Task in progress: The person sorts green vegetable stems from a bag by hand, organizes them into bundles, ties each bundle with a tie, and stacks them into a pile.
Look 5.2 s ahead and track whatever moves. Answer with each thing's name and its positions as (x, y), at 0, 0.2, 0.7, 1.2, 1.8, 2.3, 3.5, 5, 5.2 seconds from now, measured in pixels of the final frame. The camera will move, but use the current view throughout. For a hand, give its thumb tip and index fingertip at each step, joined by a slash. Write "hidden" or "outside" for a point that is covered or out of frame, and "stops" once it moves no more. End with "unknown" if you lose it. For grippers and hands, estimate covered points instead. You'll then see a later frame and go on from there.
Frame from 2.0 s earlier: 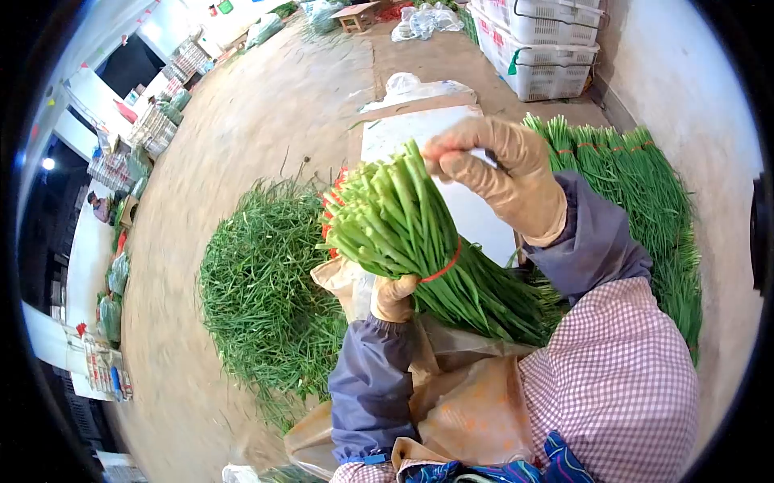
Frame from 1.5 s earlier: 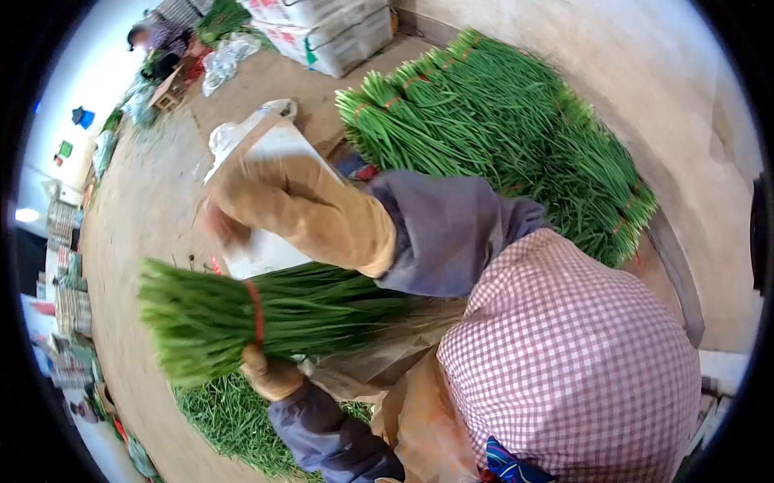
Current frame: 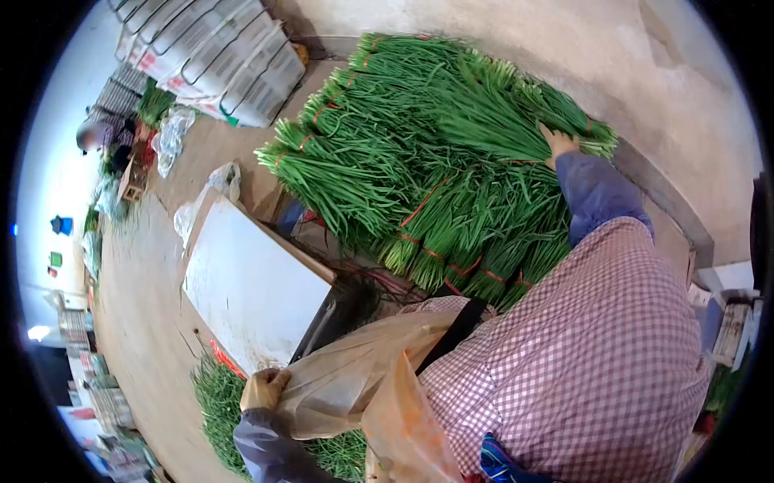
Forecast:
bundle of green stems with red tie: (522, 123) (532, 140) (533, 132) (553, 81) (536, 131) hidden hidden hidden hidden
left hand: (286, 373)/(281, 376) (287, 377)/(279, 379) (286, 391)/(281, 394) (289, 379)/(283, 382) (275, 409)/(270, 412) outside outside outside outside
right hand: (552, 164)/(541, 122) (555, 162)/(550, 133) (554, 145)/(552, 124) (589, 95)/(591, 78) (422, 148)/(413, 138) (202, 409)/(206, 404) (227, 416)/(224, 408) outside outside

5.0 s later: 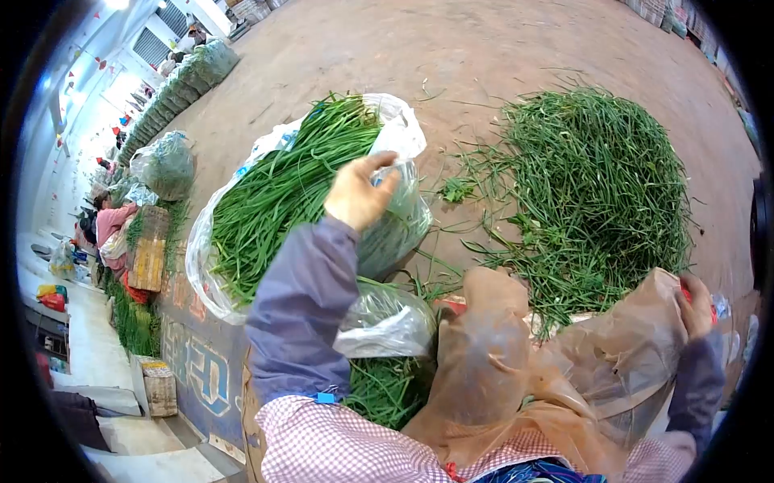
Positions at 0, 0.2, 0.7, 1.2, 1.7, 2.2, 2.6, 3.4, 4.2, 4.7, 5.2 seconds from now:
bunch of loose green stems: hidden hidden (346, 158) (348, 158) (335, 138) (335, 149) (352, 160) (348, 173) (560, 155) (373, 447) (523, 418)
left hand: (397, 177)/(394, 157) (356, 155)/(351, 125) (363, 169)/(353, 129) (363, 168)/(348, 142) (342, 145)/(330, 121) (352, 166)/(343, 132) (344, 129)/(344, 110) (366, 157)/(367, 158) (327, 202)/(330, 189) (435, 467)/(440, 360) (554, 411)/(525, 355)
right hand: (681, 293)/(685, 277) (522, 209)/(514, 200) (412, 186)/(407, 181) (419, 194)/(406, 181) (407, 153)/(407, 134) (371, 109)/(367, 109) (388, 146)/(389, 140) (379, 151)/(383, 147) (615, 78)/(609, 72) (523, 326)/(472, 287) (576, 285)/(552, 278)

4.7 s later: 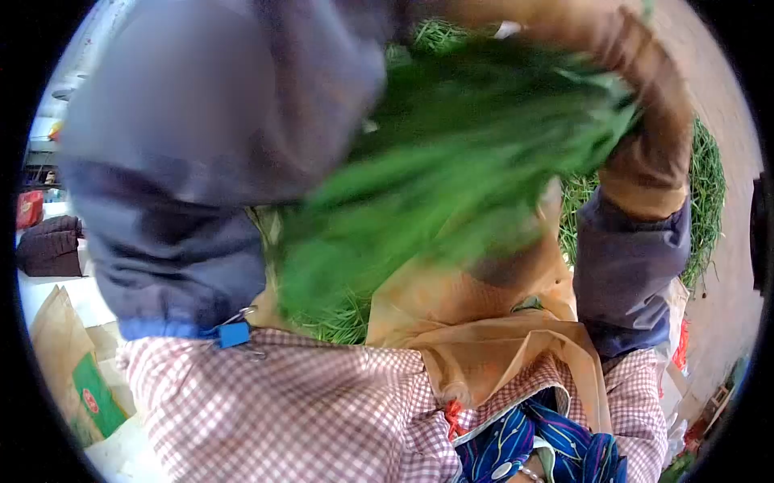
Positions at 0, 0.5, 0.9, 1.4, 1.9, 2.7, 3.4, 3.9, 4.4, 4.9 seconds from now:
bunch of loose green stems: (472, 163) (546, 298) (578, 275) (537, 244) (646, 213) (513, 225) (529, 257) (493, 204) (485, 207) (492, 212)
left hand: (602, 159)/(585, 81) (591, 293)/(570, 230) (617, 279)/(600, 253) (573, 235)/(558, 247) (639, 230)/(619, 193) (474, 289)/(484, 235) (468, 289)/(513, 222) (460, 279)/(466, 236) (459, 293)/(458, 264) (464, 294)/(462, 268)
right hand: (661, 81)/(627, 32) (640, 184)/(617, 173) (617, 241)/(593, 232) (573, 214)/(554, 210) (666, 195)/(660, 184) (672, 178)/(666, 161) (604, 230)/(607, 208) (647, 220)/(643, 210) (612, 212)/(608, 208) (594, 210)/(590, 200)

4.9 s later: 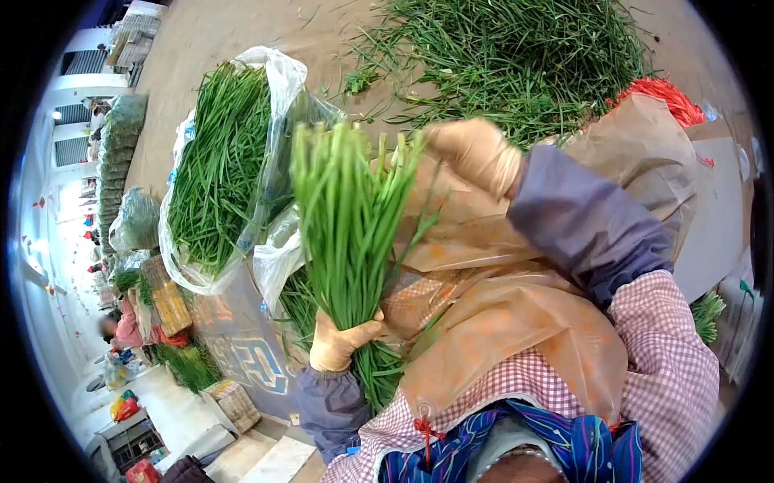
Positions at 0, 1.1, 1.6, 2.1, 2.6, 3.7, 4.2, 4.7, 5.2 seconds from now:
bunch of loose green stems: (351, 254) (348, 248) (351, 245) (375, 242) (467, 247) (482, 245) (469, 246) (474, 233) (477, 234)
left hand: (380, 327)/(371, 307) (383, 323)/(377, 306) (384, 321)/(375, 299) (388, 311)/(356, 265) (440, 335)/(407, 261) (467, 254)/(470, 216) (445, 237)/(465, 208) (468, 260)/(465, 210) (468, 260)/(466, 211)
right hand: (435, 145)/(425, 141) (393, 153)/(393, 117) (430, 85)/(420, 82) (475, 58)/(470, 61) (479, 112)/(440, 137) (558, 94)/(548, 100) (482, 188)/(474, 169) (572, 65)/(569, 52) (528, 167)/(527, 156)

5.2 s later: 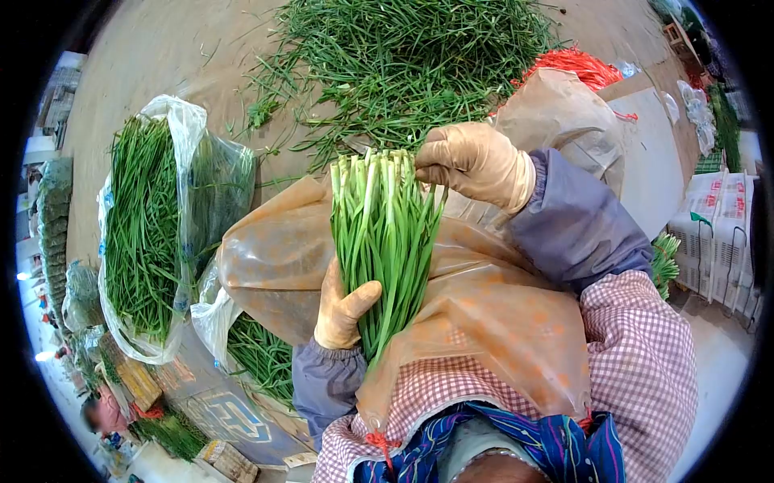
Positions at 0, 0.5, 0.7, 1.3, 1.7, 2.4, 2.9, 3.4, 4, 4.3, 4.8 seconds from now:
bunch of loose green stems: (385, 256) (379, 258) (385, 257) (380, 240) (459, 113) (482, 119) (489, 137) (503, 142) (521, 139) (662, 120) (697, 201)
left hand: (378, 287)/(370, 234) (339, 287)/(360, 234) (392, 279)/(374, 230) (400, 277)/(396, 224) (363, 286)/(351, 231) (374, 247)/(370, 237) (418, 130)/(415, 98) (415, 204)/(405, 189) (502, 205)/(446, 92) (480, 140)/(405, 7) (625, 81)/(616, 63)
right hand: (425, 175)/(422, 164) (484, 91)/(460, 101) (445, 169)/(378, 149) (362, 112)/(335, 94) outside (564, 4)/(560, 3) (590, 24)/(570, 0) (622, 34)/(603, 10) (555, 33)/(560, 14) (663, 48)/(666, 29) unknown

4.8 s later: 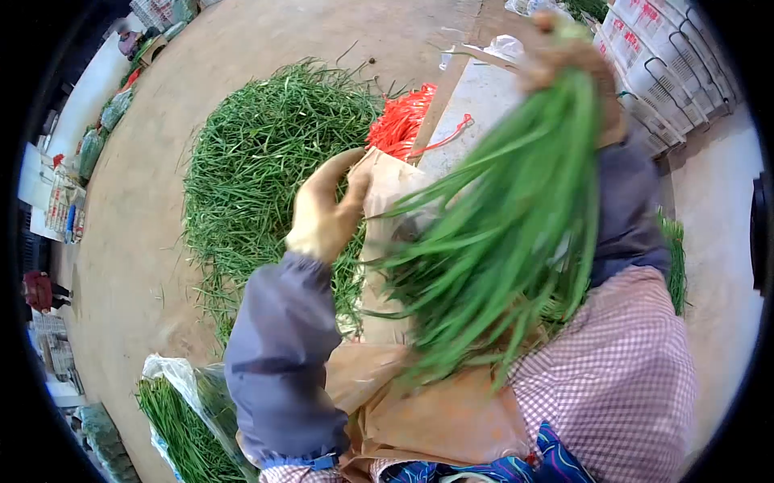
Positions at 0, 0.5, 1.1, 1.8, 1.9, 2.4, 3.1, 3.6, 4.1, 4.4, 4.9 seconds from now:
red plastic tie: (443, 140) (449, 133) (501, 141) hidden hidden hidden hidden hidden hidden hidden hidden
bunch of loose green stems: (514, 217) (601, 172) (581, 146) (525, 143) (505, 137) (486, 178) hidden hidden hidden hidden hidden
bunch of loose green stems: hidden hidden hidden hidden hidden hidden (157, 448) (153, 420) (151, 417) (151, 416) (144, 430)
left hand: (367, 175)/(359, 153) (421, 155)/(417, 146) (476, 148)/(469, 148) (454, 183)/(454, 178) (454, 183)/(455, 178) (436, 165)/(432, 154) (180, 434)/(170, 429) (155, 405)/(144, 411) (160, 412)/(149, 412) (159, 412)/(149, 411) (146, 420)/(141, 420)
right hand: (587, 39)/(521, 20) (613, 100)/(598, 86) (534, 110)/(527, 101) (432, 121)/(443, 91) (436, 121)/(451, 89) (481, 177)/(482, 131) (194, 388)/(194, 383) (181, 403)/(183, 403) (155, 380)/(156, 382) (160, 381)/(161, 383) (149, 397)/(147, 394)

